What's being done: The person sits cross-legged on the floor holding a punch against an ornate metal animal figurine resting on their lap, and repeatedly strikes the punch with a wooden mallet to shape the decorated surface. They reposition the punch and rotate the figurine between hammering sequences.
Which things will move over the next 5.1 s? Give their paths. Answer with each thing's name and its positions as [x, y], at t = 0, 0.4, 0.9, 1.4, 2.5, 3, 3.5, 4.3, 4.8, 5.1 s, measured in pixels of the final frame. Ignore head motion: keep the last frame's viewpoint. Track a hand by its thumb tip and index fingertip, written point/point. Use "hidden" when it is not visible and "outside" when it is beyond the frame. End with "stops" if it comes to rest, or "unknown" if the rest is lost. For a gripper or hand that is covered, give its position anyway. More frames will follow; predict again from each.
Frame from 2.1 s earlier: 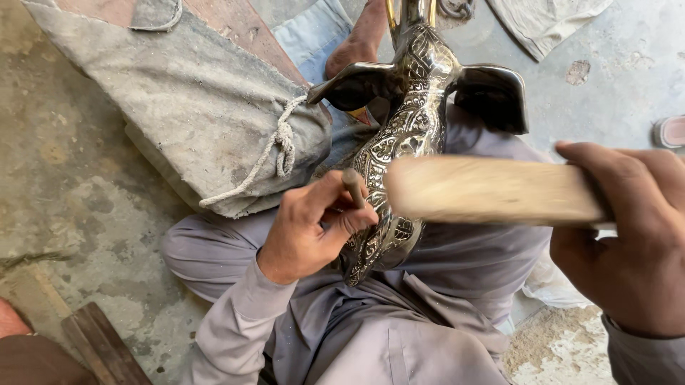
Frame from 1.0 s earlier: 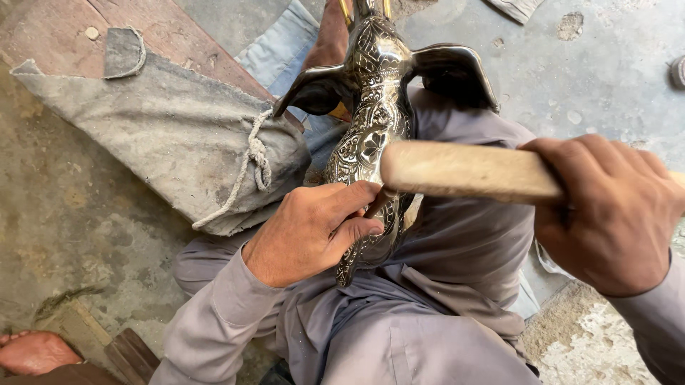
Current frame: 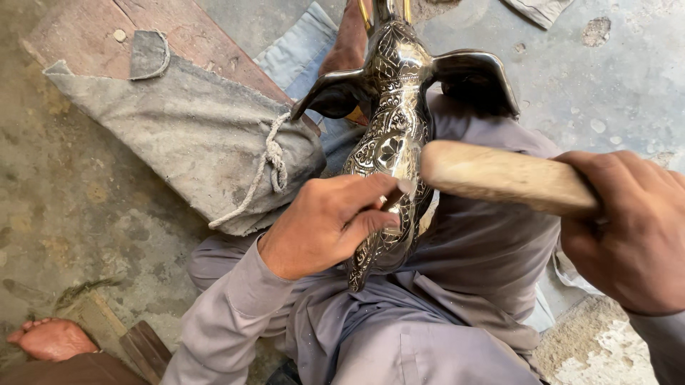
wooden mallet: [516, 179] [612, 114] [531, 143] [579, 117] [527, 125] [459, 105] [489, 62] [476, 84] [461, 124] [483, 104]
metal punch: [394, 199] [393, 198] [391, 197] [390, 196] [360, 186] [363, 185] [364, 184] [366, 187] stops
left hand: [396, 222]/[395, 187] [396, 228]/[392, 190] [394, 225]/[389, 193] [395, 224]/[392, 187] [375, 212]/[363, 195] [376, 209]/[363, 177] [378, 210]/[359, 191] [377, 216]/[368, 186] [378, 220]/[366, 191] [379, 225]/[368, 193]
right hand: [569, 201]/[567, 159] [559, 195]/[576, 140] [554, 193]/[559, 143] [559, 196]/[572, 141] [584, 158]/[571, 113] [552, 114]/[504, 59] [538, 122]/[517, 59] [543, 115]/[508, 95] [536, 110]/[487, 65] [532, 119]/[494, 81]

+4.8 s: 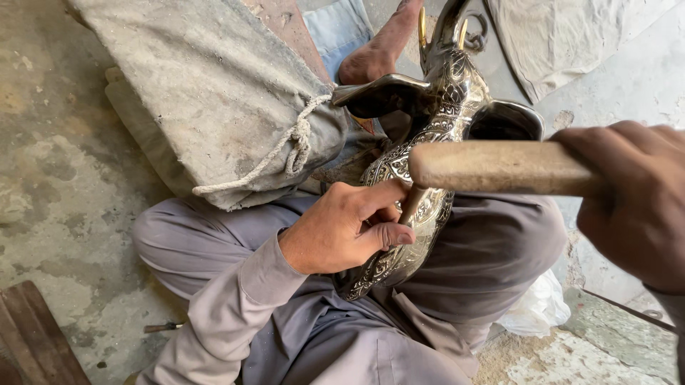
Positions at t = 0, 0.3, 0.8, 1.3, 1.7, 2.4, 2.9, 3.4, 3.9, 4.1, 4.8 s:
wooden mallet: [514, 168] [539, 157] [565, 145] [581, 235] [591, 260] outside [571, 202] [485, 220] [615, 176] [485, 202] [471, 193]
metal punch: [411, 206] [410, 206] [407, 214] [369, 192] [399, 185] [460, 212] [460, 208] [459, 208] [444, 212] stops
engraved metal elephant figurine: [421, 171] [421, 171] [421, 171] [425, 172] [436, 176] [445, 173] [455, 174] stops
left hand: [415, 236]/[408, 203] [414, 241]/[410, 206] [408, 244]/[412, 205] [384, 220]/[376, 198] [410, 215]/[412, 169] [448, 234]/[464, 215] [452, 232]/[457, 220] [456, 230]/[461, 218] [439, 236]/[446, 207] [440, 234]/[445, 207] [442, 233]/[449, 200]
right hand: [587, 178]/[563, 126] [577, 184]/[562, 141] [587, 204]/[574, 154] [607, 266]/[625, 222] [555, 282]/[546, 278] [566, 279]/[599, 257] [515, 277]/[542, 253] [506, 284]/[520, 259] [541, 254]/[570, 232] [522, 259]/[547, 220] [521, 251]/[540, 209]

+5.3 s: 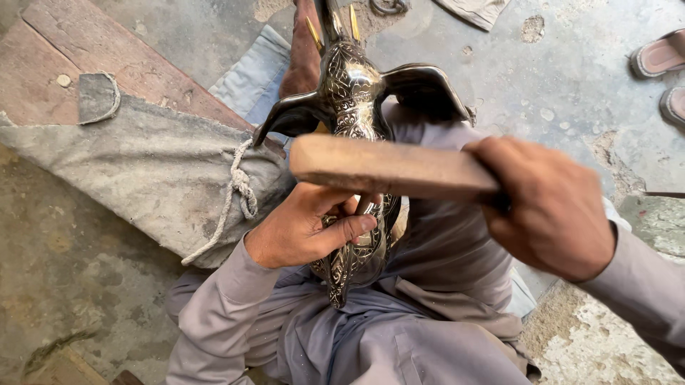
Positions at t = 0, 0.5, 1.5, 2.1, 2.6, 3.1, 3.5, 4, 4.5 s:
wooden mallet: [401, 169] [408, 155] [466, 114] [420, 192] [537, 118] [486, 124] [488, 128] [490, 124] [471, 149]
metal punch: [363, 206] [366, 197] [364, 213] [376, 218] [322, 177] [368, 184] stops
left hand: [371, 223]/[377, 185] [371, 224]/[379, 198] [372, 237]/[364, 215] [375, 233]/[369, 213] [347, 210]/[332, 178] [372, 213]/[357, 192] [372, 213]/[355, 195] stops
right hand: [477, 195]/[478, 158] [479, 198]/[478, 163] [479, 206]/[499, 167] [491, 219]/[492, 185] [521, 204]/[550, 152] [536, 171]/[536, 113] [520, 195]/[528, 140] [531, 198]/[516, 142] [534, 200]/[524, 146]

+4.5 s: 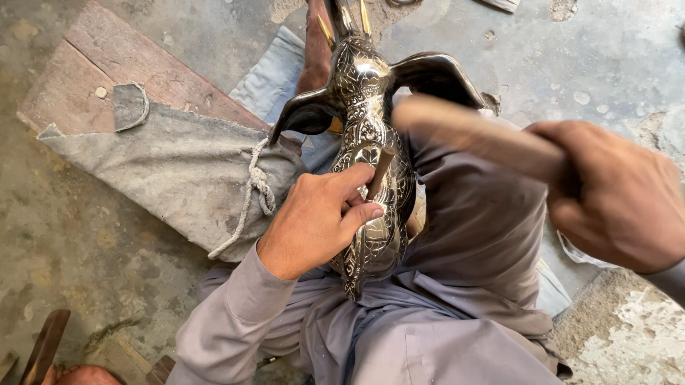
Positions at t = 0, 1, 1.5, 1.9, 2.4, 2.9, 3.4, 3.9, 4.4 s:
wooden mallet: [490, 139] [519, 72] [476, 119] [494, 82] [470, 132] [491, 47] [464, 63] [457, 22] [459, 53]
metal punch: [379, 174] [368, 167] [370, 164] [370, 166] [369, 168] [349, 168] [353, 168] [345, 178] [345, 179]
engraved metal elephant figurine: [370, 161] [370, 161] [370, 161] [370, 161] [367, 161] [365, 162] [365, 163] [358, 166] [357, 167]
left hand: [380, 206]/[363, 190] [375, 200]/[361, 182] [374, 200]/[363, 184] [374, 201]/[366, 185] [371, 199]/[366, 181] [361, 203]/[358, 185] [366, 204]/[362, 187] [358, 211]/[355, 193] [357, 213]/[358, 194]
right hand: [560, 190]/[548, 133] [530, 162]/[549, 102] [546, 151]/[526, 100] [547, 157]/[523, 117] [544, 153]/[513, 109] [521, 123]/[517, 61] [550, 105]/[496, 68] [502, 99]/[485, 32] [540, 90]/[483, 55]

